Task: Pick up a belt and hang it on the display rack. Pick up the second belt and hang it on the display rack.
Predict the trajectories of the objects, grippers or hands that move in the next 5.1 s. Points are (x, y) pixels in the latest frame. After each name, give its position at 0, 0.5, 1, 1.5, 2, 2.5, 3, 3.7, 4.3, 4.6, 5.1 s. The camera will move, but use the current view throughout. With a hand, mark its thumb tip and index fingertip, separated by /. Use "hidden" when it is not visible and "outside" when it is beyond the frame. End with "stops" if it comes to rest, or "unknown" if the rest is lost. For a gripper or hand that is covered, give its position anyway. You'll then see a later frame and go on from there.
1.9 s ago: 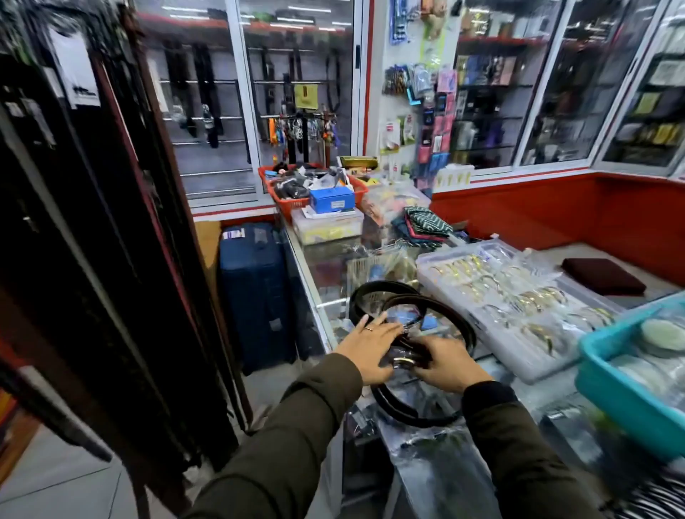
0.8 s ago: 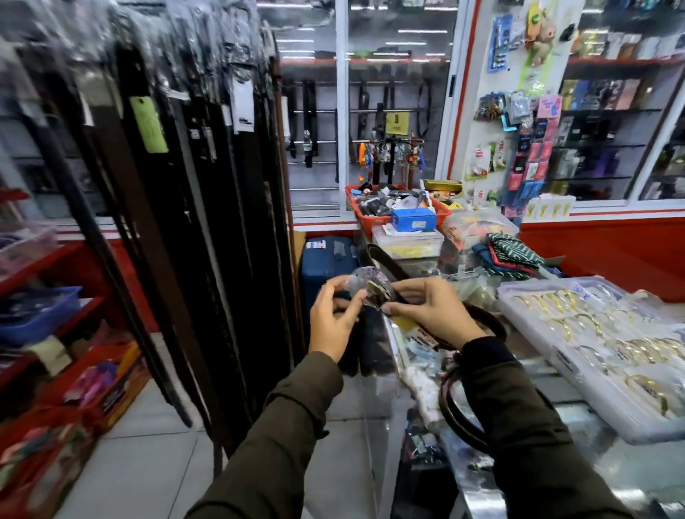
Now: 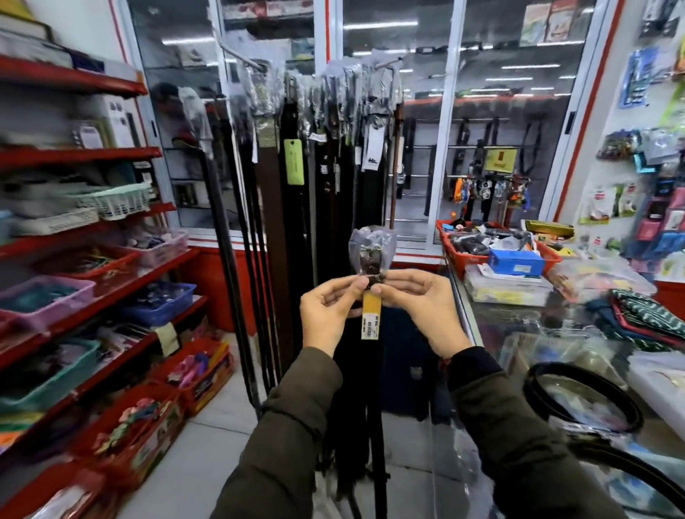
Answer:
black belt with yellow barcode tag: (372, 358) (300, 263) (245, 204) (235, 195) (254, 217) (257, 239) stops
dark belt with yellow and white tag: (632, 465) (632, 465) (632, 465) (632, 465) (632, 465) (632, 465) (632, 465) outside (532, 465) (457, 416) (394, 393)
left hand: (362, 283)/(361, 277) (282, 167)/(286, 163) (214, 69)/(221, 79) (213, 64)/(221, 77) (234, 109)/(231, 103) (331, 209)/(322, 177) (471, 363)/(465, 326) outside (494, 452)/(494, 438) (433, 376)/(440, 365) (388, 339)/(382, 330)
right hand: (376, 292)/(380, 277) (302, 170)/(305, 164) (235, 72)/(239, 73) (232, 69)/(236, 71) (261, 110)/(261, 107) (360, 202)/(370, 170) (502, 375)/(510, 340) outside (527, 517)/(524, 484) (462, 435)/(458, 411) (392, 356)/(392, 340)

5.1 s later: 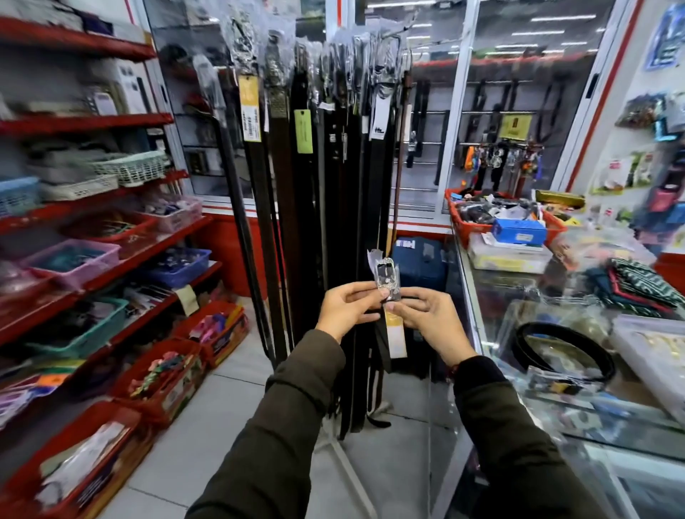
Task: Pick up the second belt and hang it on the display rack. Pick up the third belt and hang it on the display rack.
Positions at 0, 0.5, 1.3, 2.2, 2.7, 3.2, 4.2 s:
dark belt with yellow and white tag: (385, 332) (351, 304) (249, 172) (271, 177) stops
black belt with orange-tagged buckle: (563, 353) (563, 353) (563, 353) (563, 353) (563, 353) (563, 353) (549, 353)
left hand: (385, 292)/(380, 286) (339, 218)/(338, 207) (226, 56)/(226, 53) (249, 88)/(239, 69) (362, 210)/(357, 177) (470, 307)/(467, 276) (520, 369)/(521, 361)
right hand: (387, 306)/(389, 294) (351, 230)/(352, 216) (243, 63)/(250, 59) (293, 97)/(291, 88) (382, 209)/(392, 184) (497, 314)/(510, 293) (556, 387)/(551, 379)

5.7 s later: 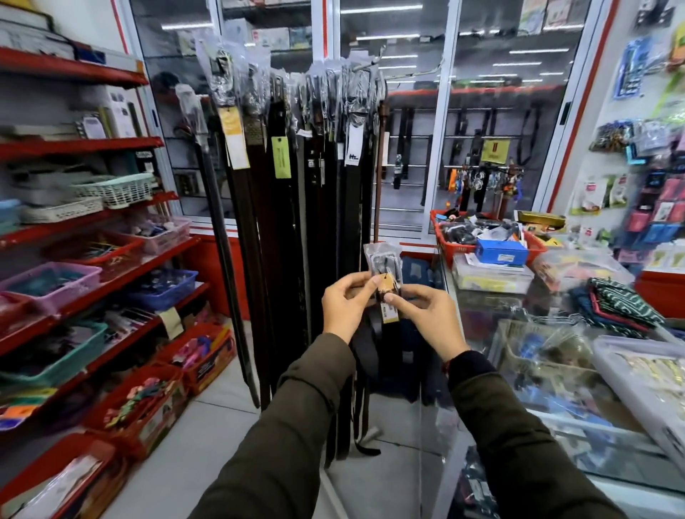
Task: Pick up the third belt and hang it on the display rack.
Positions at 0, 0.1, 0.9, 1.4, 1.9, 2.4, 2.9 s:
black belt with orange-tagged buckle: (385, 321) (379, 321) (383, 218) (375, 193) (380, 202) (365, 208) (365, 208)
left hand: (376, 280)/(373, 276) (368, 265)/(366, 260) (374, 124)/(368, 115) (375, 91)/(366, 89) (374, 103)/(367, 100) (368, 139)/(371, 97) (347, 145)/(345, 106)
right hand: (388, 297)/(391, 290) (385, 290)/(386, 276) (391, 135)/(391, 124) (390, 100)/(390, 99) (388, 110)/(387, 110) (384, 134)/(387, 100) (367, 136)/(379, 103)

